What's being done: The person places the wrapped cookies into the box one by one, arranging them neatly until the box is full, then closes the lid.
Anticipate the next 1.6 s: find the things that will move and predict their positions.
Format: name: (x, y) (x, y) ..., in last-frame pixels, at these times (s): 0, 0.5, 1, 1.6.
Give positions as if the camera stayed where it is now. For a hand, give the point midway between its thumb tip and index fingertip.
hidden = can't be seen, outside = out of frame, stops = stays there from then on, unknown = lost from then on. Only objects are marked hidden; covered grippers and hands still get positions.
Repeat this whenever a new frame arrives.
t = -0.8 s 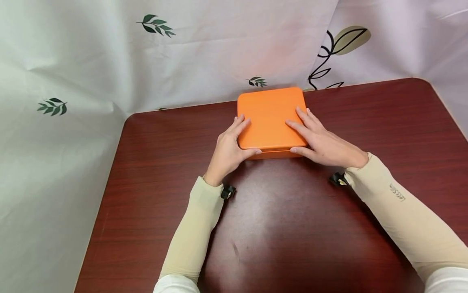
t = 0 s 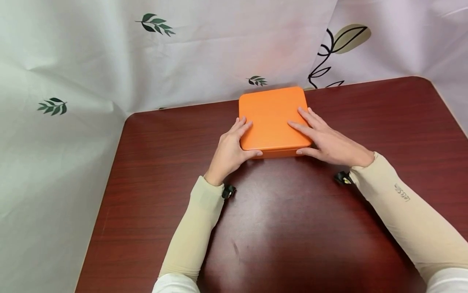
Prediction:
left hand: (254, 136) (255, 137) (249, 119) unknown
right hand: (292, 138) (294, 139) (294, 125) unknown

